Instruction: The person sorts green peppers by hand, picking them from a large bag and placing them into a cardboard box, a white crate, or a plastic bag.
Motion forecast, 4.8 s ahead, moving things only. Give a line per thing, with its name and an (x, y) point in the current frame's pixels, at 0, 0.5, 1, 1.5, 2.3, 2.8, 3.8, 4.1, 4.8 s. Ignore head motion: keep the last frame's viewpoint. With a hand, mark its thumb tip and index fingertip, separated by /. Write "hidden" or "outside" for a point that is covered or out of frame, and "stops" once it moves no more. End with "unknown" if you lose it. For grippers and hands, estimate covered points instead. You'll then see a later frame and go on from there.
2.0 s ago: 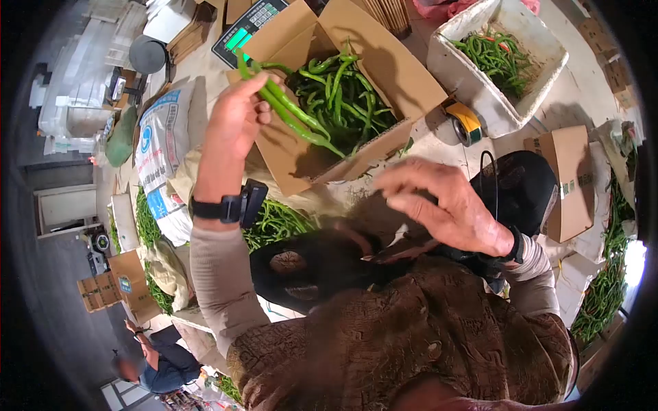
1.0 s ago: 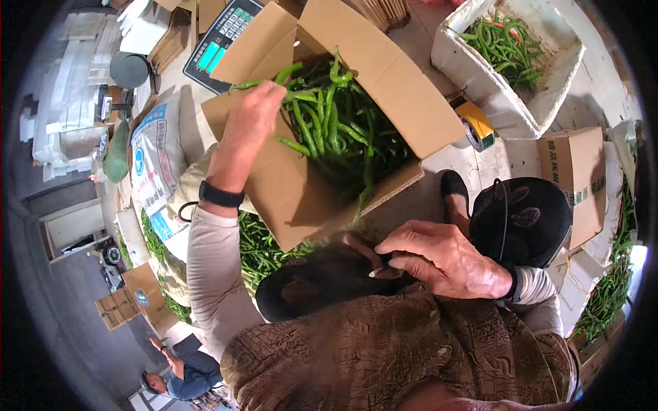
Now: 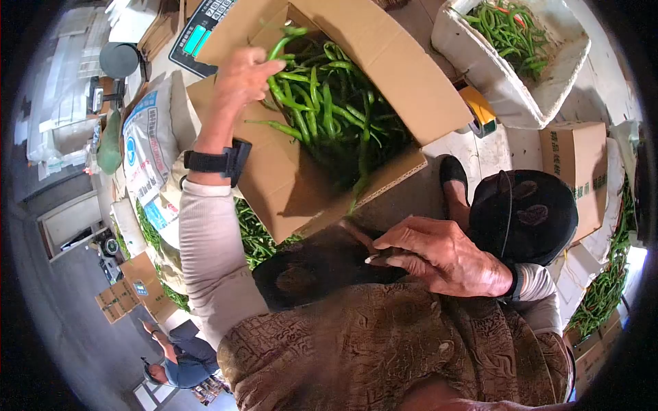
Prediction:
curved green pepper: (276, 49) (263, 73) hidden hidden hidden hidden hidden hidden hidden
thin green pepper: (362, 177) (352, 189) hidden hidden hidden hidden hidden hidden hidden
bunch of long green peppers: hidden hidden hidden hidden hidden hidden (277, 238) (256, 274) (182, 305)
left hand: (287, 60)/(277, 65) (350, 175)/(377, 160) (295, 137)/(312, 105) (248, 285)/(248, 277) (293, 288)/(282, 285) (308, 222)/(282, 233) (292, 237)/(275, 230) (271, 276)/(263, 268) (171, 304)/(170, 295)
right hand: (397, 262)/(383, 243) (392, 261)/(378, 245) (384, 265)/(372, 251) (371, 247)/(363, 239) (358, 244)/(349, 233) (359, 245)/(351, 234) (351, 258)/(337, 249) (371, 240)/(362, 231) (349, 244)/(335, 235)

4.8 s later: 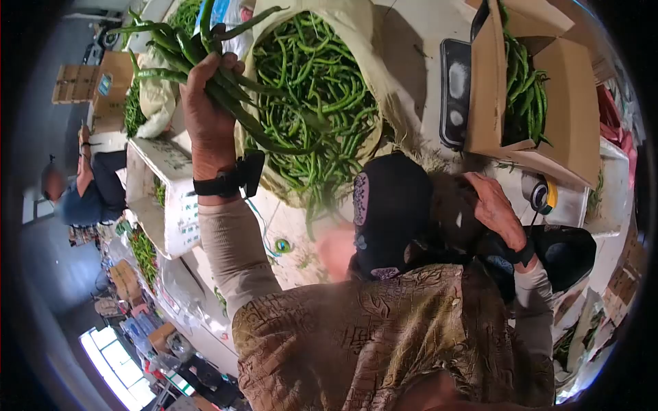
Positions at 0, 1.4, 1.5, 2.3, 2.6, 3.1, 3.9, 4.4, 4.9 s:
bunch of long green peppers: (216, 77) outside outside (536, 83) (529, 95) (537, 96) (544, 109) (542, 115) (549, 143)
arched green pepper: (242, 28) outside outside (580, 104) (583, 109) (614, 116) (613, 124) hidden hidden
very long green pepper: (207, 15) hidden hidden hidden (571, 27) (579, 22) (585, 34) (575, 54) (568, 105)
right hand: (472, 192)/(468, 175) (564, 150)/(547, 142) (574, 155)/(555, 147) (573, 141)/(564, 97) (596, 143)/(598, 117) (617, 159)/(605, 144) (615, 177)/(609, 154) (597, 150)/(582, 122) (533, 195)/(530, 180)

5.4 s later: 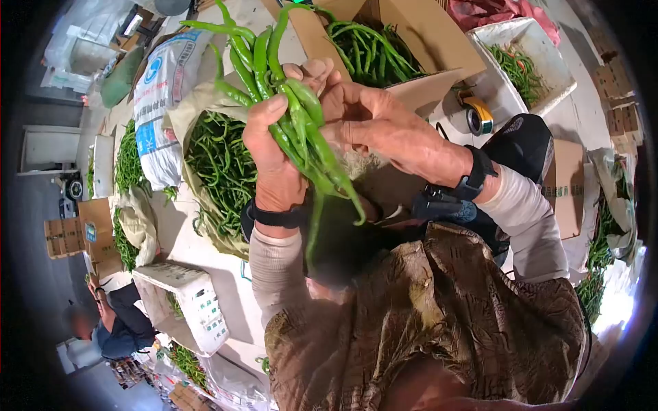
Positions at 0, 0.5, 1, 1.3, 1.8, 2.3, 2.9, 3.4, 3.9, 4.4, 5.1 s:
bunch of long green peppers: (283, 108) (254, 106) (262, 96) (267, 89) (299, 96) (340, 103) (341, 99) (357, 106) (354, 86) (378, 102) (346, 85)
very long green pepper: (293, 103) (400, 123) (421, 128) (429, 150) (444, 162) (475, 156) (501, 158) (517, 167) (557, 60) hidden hidden
wavy green pepper: hidden hidden hidden hidden hidden hidden hidden hidden (359, 42) (416, 61) (432, 37)
left hand: (275, 103)/(298, 72) (231, 97)/(243, 79) (272, 92)/(269, 73) (324, 87)/(306, 76) (351, 105)/(343, 97) (383, 127)/(377, 122) (389, 128)/(378, 114) (397, 133)/(387, 109) (392, 110)/(387, 98) (411, 136)/(415, 121) (388, 98)/(384, 80)
right hand: (330, 135)/(323, 123) (392, 71)/(386, 82) (417, 82)/(399, 87) (411, 109)/(399, 115) (414, 122)/(402, 128) (434, 133)/(427, 143) (450, 139)/(440, 145) (464, 141)/(443, 156) (556, 32)/(551, 32) (421, 64)/(421, 88) (428, 45)/(436, 61)

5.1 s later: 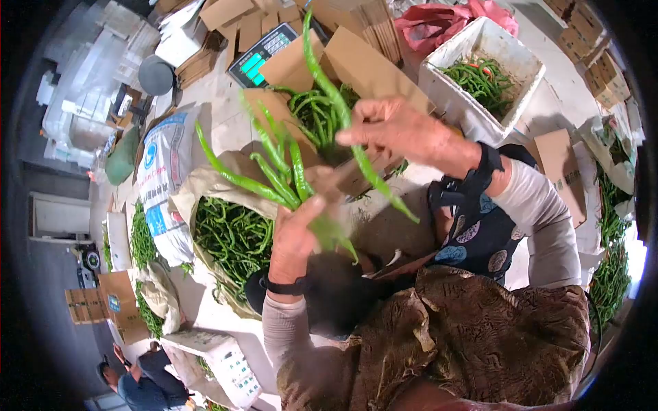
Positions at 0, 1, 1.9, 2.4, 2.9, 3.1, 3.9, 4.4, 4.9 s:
bunch of long green peppers: (288, 190) (273, 190) (272, 194) (273, 194) (277, 192) (284, 191) (276, 190) (275, 198) (296, 205)
wavy green pepper: (347, 123) (329, 158) (351, 119) (391, 110) hidden hidden hidden hidden hidden
straight green pepper: hidden (267, 169) (284, 185) (293, 197) (302, 191) (318, 195) (319, 158) (316, 121) (319, 125)
left hand: (320, 196)/(323, 170) (297, 180)/(301, 173) (294, 186)/(300, 172) (289, 185)/(299, 171) (293, 179)/(306, 156) (302, 175)/(317, 155) (296, 179)/(303, 162) (285, 187)/(298, 161) (317, 231)/(355, 201)
right hand: (342, 138)/(360, 143) (319, 151)/(313, 153) (341, 87)/(324, 92) (392, 59)/(372, 57) (407, 157)/(381, 143) (333, 211)/(334, 194) (344, 173)/(337, 186) (309, 98)/(305, 91) (294, 194)/(277, 194)

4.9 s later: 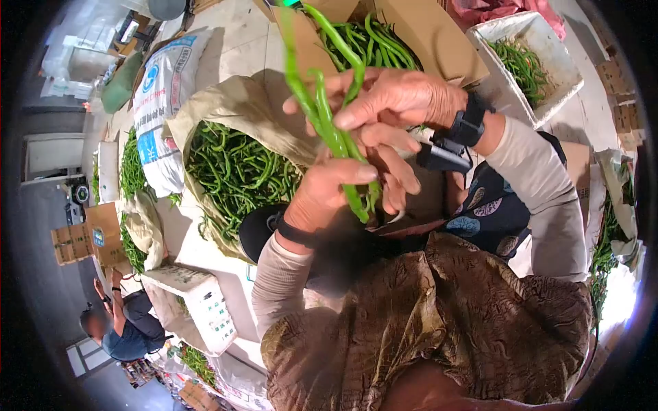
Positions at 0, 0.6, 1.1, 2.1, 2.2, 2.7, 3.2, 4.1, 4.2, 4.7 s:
bunch of long green peppers: (334, 134) (332, 150) (377, 124) (357, 51) (372, 59) stops
left hand: (364, 171)/(412, 144) (314, 91)/(359, 88) (388, 98)/(395, 81) (346, 38)/(334, 35) (347, 36)/(334, 34) (309, 18)/(308, 16) (304, 18)/(307, 6) (210, 193)/(212, 190) (238, 238)/(240, 235) (283, 254)/(274, 247)
right hand: (338, 119)/(311, 116) (384, 64)/(395, 78) (389, 143)/(393, 127) (422, 182)/(411, 164) (427, 183)/(413, 165) (441, 198)/(409, 161) (443, 199)/(413, 160) (401, 185)/(391, 178) (397, 185)/(389, 178) (372, 192)/(365, 189)

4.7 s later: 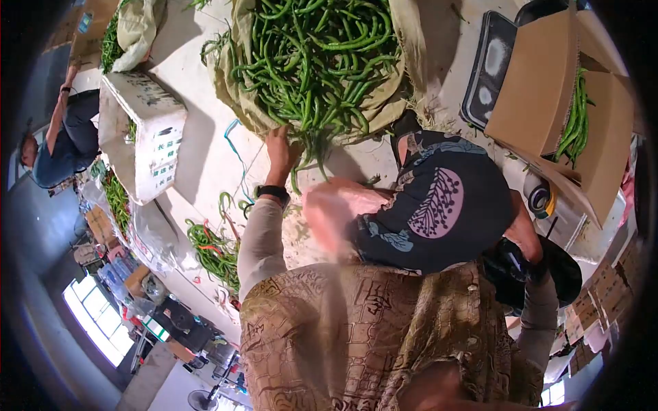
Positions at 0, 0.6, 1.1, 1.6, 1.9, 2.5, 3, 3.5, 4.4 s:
bunch of curly green peppers: hidden hidden (312, 98) (311, 100) (308, 103) (239, 64) outside hidden hidden
long hooked green pepper: hidden hidden hidden hidden hidden (318, 105) (456, 31) (599, 233) hidden
left hand: (296, 142)/(291, 127) (310, 111)/(303, 115) (328, 98)/(303, 107) (316, 105)/(309, 105) (309, 110)/(312, 107) (244, 80)/(249, 62) unknown
right hand: (486, 206)/(479, 193) (476, 205)/(468, 188) (472, 204)/(466, 189) (464, 196)/(459, 181) (464, 194)/(460, 181) (469, 204)/(466, 188) (513, 200)/(512, 184) (566, 230)/(565, 196) unknown

